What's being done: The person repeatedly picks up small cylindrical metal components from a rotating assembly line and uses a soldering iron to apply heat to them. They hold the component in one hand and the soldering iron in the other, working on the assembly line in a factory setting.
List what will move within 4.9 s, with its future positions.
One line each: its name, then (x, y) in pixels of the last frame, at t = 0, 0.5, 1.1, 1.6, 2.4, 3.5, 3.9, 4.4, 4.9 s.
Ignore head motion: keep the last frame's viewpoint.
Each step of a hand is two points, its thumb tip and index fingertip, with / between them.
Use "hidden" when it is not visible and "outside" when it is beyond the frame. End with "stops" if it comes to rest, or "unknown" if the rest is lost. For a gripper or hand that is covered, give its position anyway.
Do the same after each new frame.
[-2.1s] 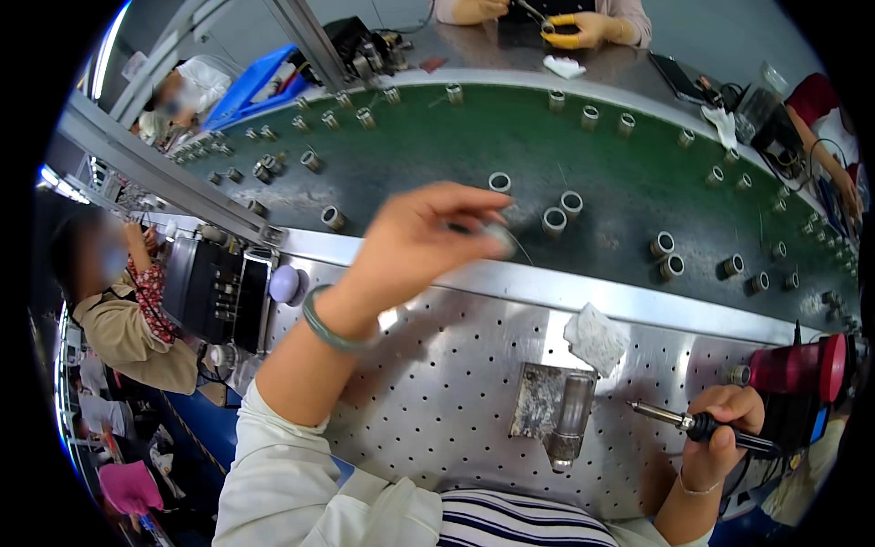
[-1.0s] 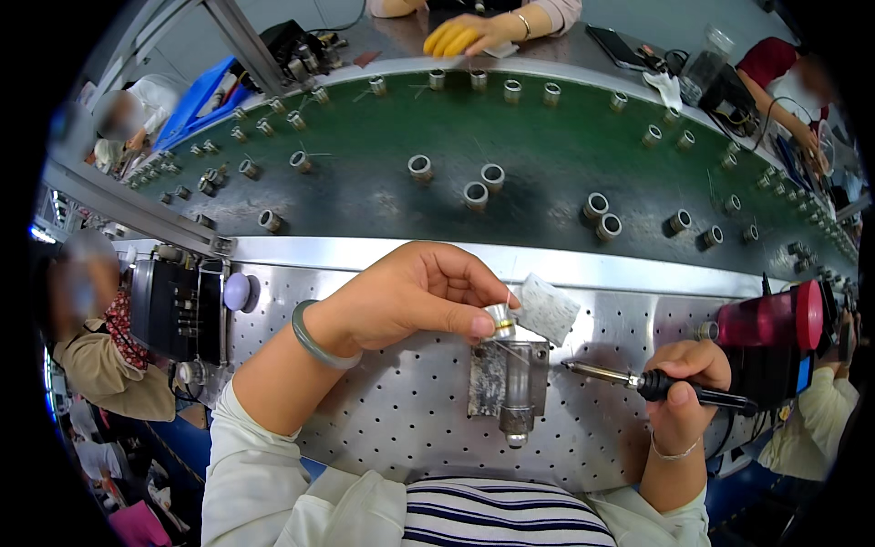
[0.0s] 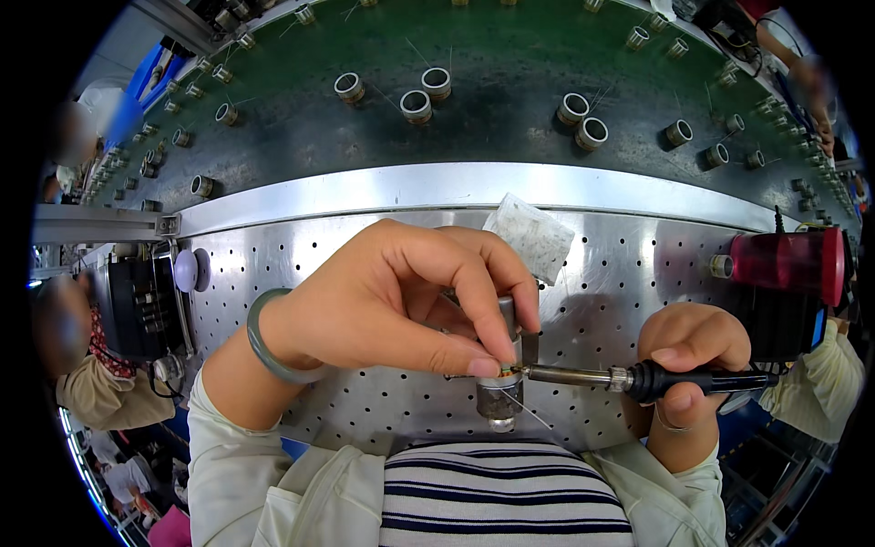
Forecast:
black-handled soldering iron: (648, 380) (645, 383) (644, 383) (646, 384) (647, 385) (639, 382) (637, 381) (663, 374) (663, 370)
small metal cylinder with wire leads: (503, 364) (506, 363) (501, 362) (503, 361) (503, 363) (500, 361) (498, 361) (482, 258) (239, 100)
left hand: (480, 375)/(496, 349) (472, 385)/(484, 365) (474, 370)/(528, 312) (493, 369)/(549, 260) (489, 363)/(538, 267) (489, 371)/(529, 267) (492, 370)/(532, 261) (457, 276)/(497, 186) (246, 102)/(231, 90)
right hand: (652, 404)/(668, 357) (643, 409)/(667, 361) (641, 409)/(665, 360) (651, 411)/(668, 362) (646, 413)/(665, 363) (637, 409)/(658, 361) (636, 410)/(656, 358) (683, 395)/(687, 348) (680, 384)/(683, 344)

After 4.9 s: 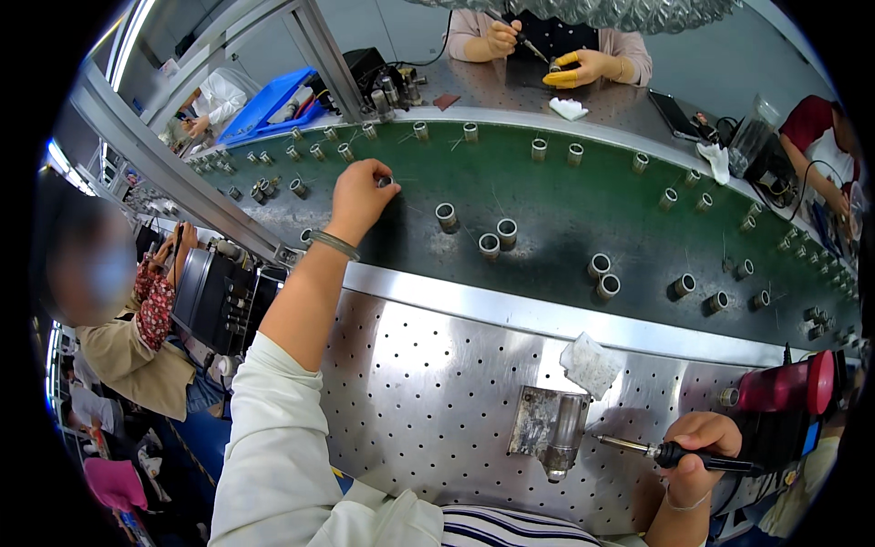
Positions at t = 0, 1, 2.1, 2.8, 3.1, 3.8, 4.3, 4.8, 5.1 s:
black-handled soldering iron: (670, 454) (667, 452) (675, 448) (655, 462) stops
small metal cylinder with wire leads: (489, 246) (489, 246) (553, 376) (557, 442) (558, 442) stops
left hand: (394, 188)/(383, 171) (546, 348)/(578, 329) (552, 380)/(551, 361) (552, 439)/(586, 396) (554, 437)/(576, 402) (561, 447)/(569, 427) (573, 438)/(576, 426) (577, 433)/(571, 420) (576, 429)/(574, 416)
right hand: (680, 460)/(686, 440) (682, 458)/(688, 438) (686, 457)/(693, 433) (660, 473)/(674, 446) stops

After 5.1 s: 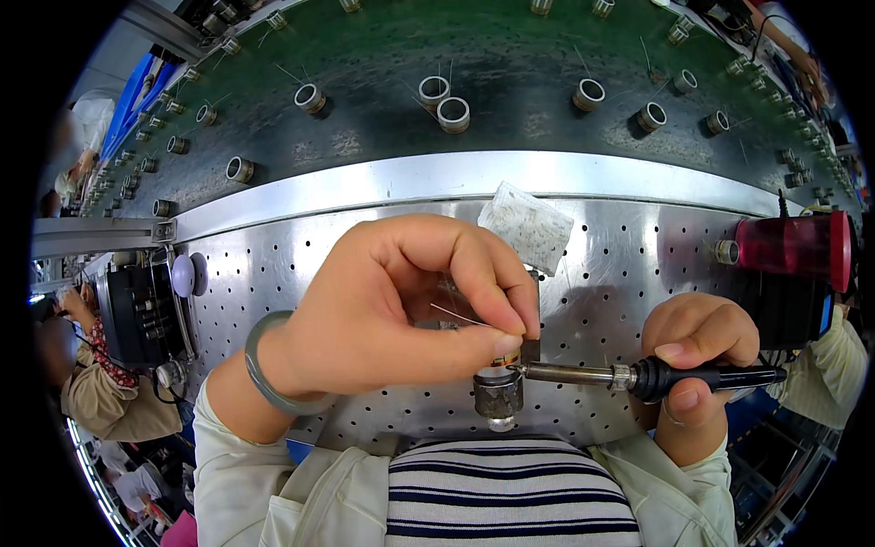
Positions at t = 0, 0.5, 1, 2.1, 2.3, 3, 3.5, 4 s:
black-handled soldering iron: (651, 379) (653, 370) (654, 376) (657, 374) (659, 376) (686, 365) (676, 369) (675, 361)
small metal cylinder with wire leads: (503, 361) (498, 348) (494, 354) (497, 349) (491, 348) (520, 345) (525, 343) (528, 344)
left hand: (501, 351)/(487, 333) (477, 370)/(463, 348) (468, 381)/(469, 360) (468, 376)/(480, 356) (480, 359)/(530, 302) (508, 367)/(555, 254) (500, 375)/(543, 259) (505, 372)/(538, 255)
right hand: (653, 401)/(674, 355) (663, 397)/(676, 342) (656, 405)/(675, 350) (655, 405)/(675, 350) (654, 409)/(676, 357) (688, 399)/(704, 343) (680, 399)/(697, 342) (684, 385)/(695, 332)

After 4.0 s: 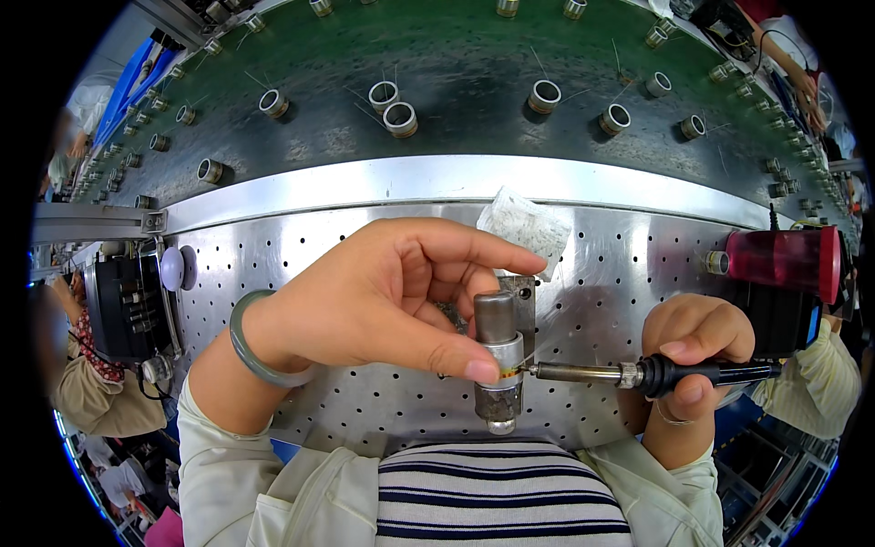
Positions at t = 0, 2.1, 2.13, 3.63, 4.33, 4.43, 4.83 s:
black-handled soldering iron: (656, 375) (674, 362) (680, 361) (677, 344) (638, 387) (635, 387) (632, 390)
small metal cylinder with wire leads: (502, 360) (493, 320) (488, 300) (191, 115) stops
small metal cylinder with wire leads: (273, 103) (273, 103) (273, 103) (449, 285) (475, 366) stops
left hand: (481, 381)/(520, 263) (470, 344)/(520, 214) (460, 315)/(504, 192) (421, 303)/(464, 235) (458, 370)/(516, 292) (462, 371)/(518, 309) (452, 389)/(458, 366)
right hand: (665, 399)/(678, 346) (706, 385)/(699, 335) (712, 380)/(701, 332) (714, 352)/(699, 321) (655, 405)/(665, 360) (645, 408)/(659, 362) (631, 416)/(654, 364)

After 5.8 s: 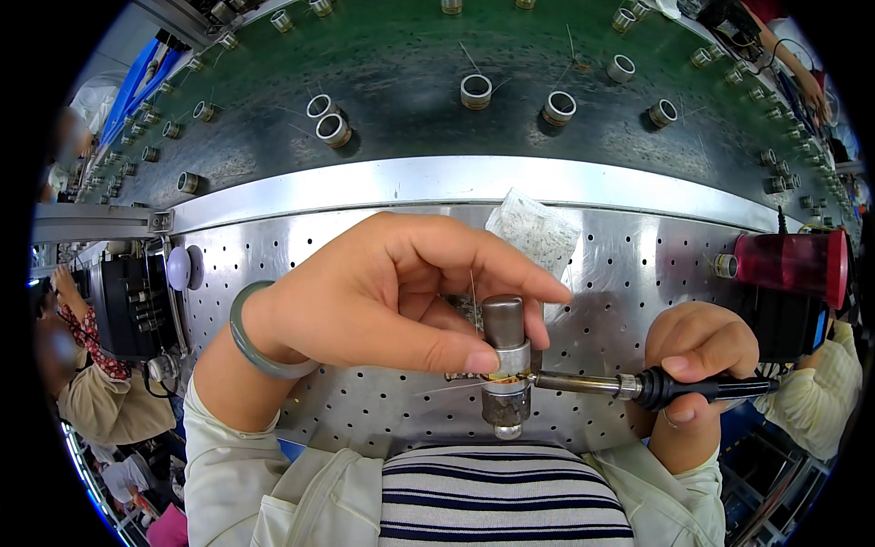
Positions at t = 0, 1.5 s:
black-handled soldering iron: (655, 388) (667, 375)
left hand: (484, 365)/(545, 290) (511, 365)/(551, 247)
right hand: (649, 417)/(673, 367) (671, 400)/(688, 350)

